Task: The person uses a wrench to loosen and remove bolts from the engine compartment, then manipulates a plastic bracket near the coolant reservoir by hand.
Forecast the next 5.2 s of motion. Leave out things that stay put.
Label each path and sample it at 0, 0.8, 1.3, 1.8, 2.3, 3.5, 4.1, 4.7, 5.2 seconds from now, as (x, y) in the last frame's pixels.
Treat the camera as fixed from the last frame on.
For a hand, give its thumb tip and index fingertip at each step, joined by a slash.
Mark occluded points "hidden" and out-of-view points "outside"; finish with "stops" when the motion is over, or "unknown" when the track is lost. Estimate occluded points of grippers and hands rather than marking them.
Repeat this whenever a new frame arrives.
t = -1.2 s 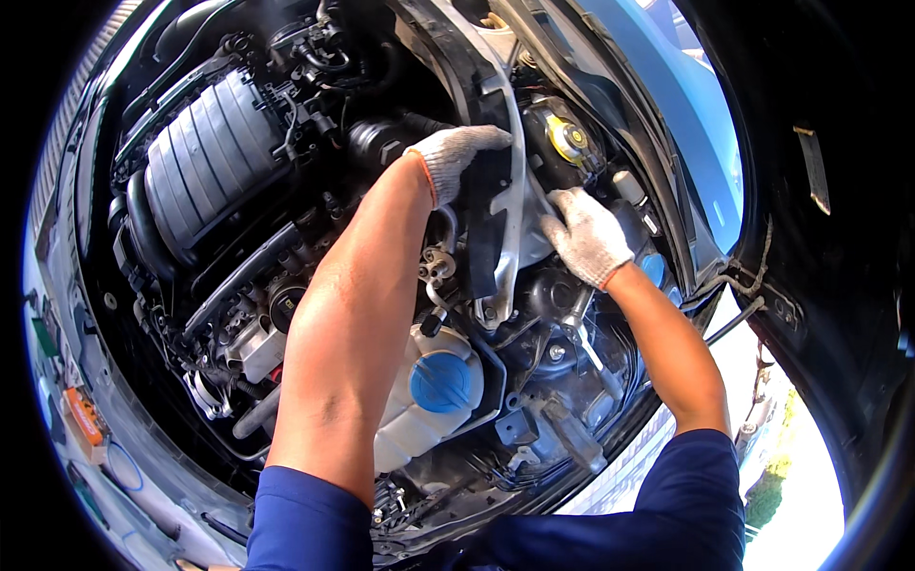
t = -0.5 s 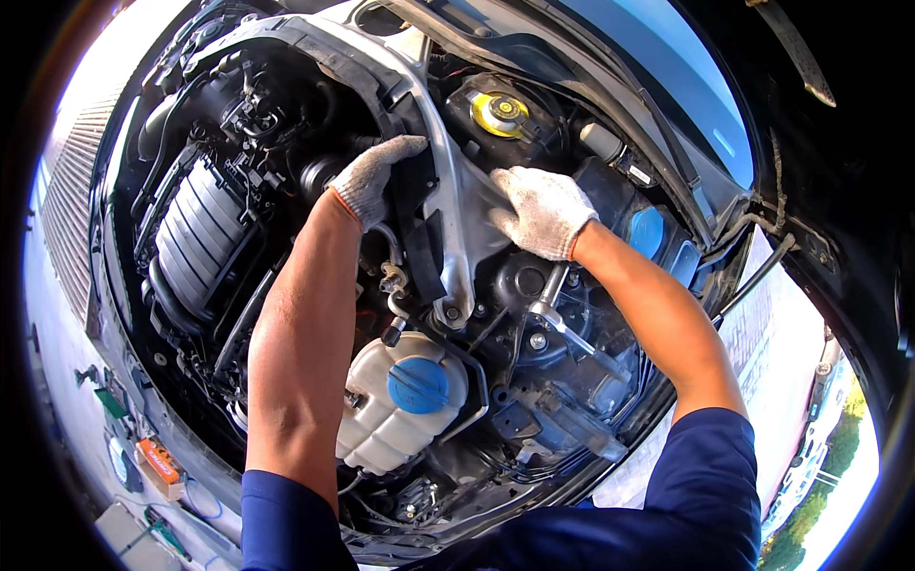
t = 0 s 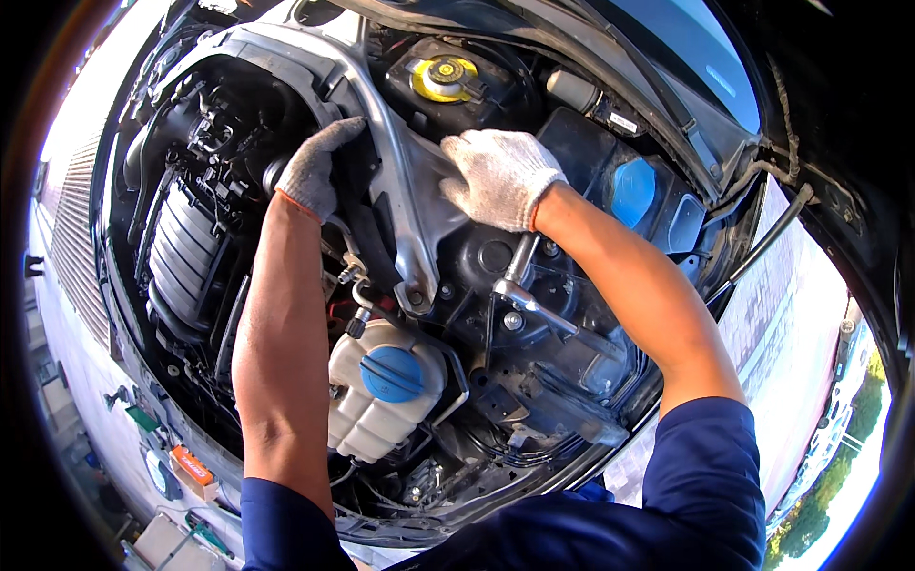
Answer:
silver metal strut brace with black plastic trim: (396, 164) (458, 144) (458, 139) (318, 163) (336, 193) (334, 197) (349, 209) (359, 212) (327, 243)
left hand: (355, 121)/(366, 123) (331, 135)/(347, 141) (353, 113)/(364, 120) (377, 110)/(391, 115) (414, 172)/(342, 167) (426, 186)/(362, 185) (427, 209)/(373, 207) (323, 262)/(342, 255) (438, 230)/(381, 233)
right hand: (449, 181)/(460, 161) (445, 181)/(451, 165) (448, 181)/(452, 160) (464, 175)/(456, 140) (455, 165)/(456, 144) (343, 138)/(378, 107) (345, 130)/(361, 99) (329, 138)/(365, 103) (330, 136)/(362, 100)

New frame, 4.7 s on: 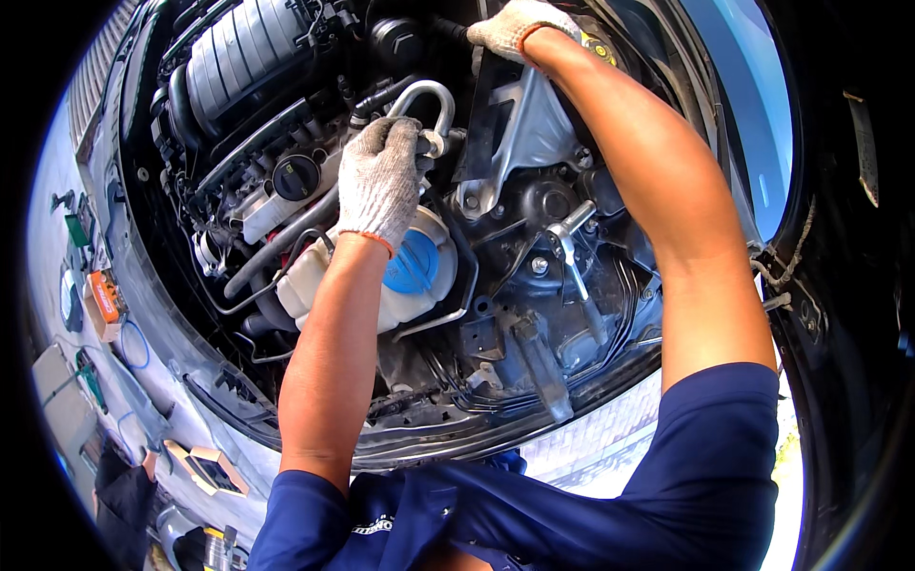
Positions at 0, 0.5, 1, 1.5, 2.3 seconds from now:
silver metal strut brace with black plastic trim: (525, 100) (532, 101) (521, 97) (495, 124) (453, 509)
chrome ratchet wrench with socket: (573, 264) (573, 264) (573, 264) (574, 261) (381, 548)
left hand: (414, 123)/(426, 129) (516, 159)/(466, 132) (516, 158)/(475, 130) (490, 179)/(450, 154) (392, 536)/(389, 521)
right hand: (474, 31)/(513, 27) (477, 30)/(513, 23) (493, 24)/(526, 36) (564, 274)/(583, 246) (389, 544)/(399, 525)

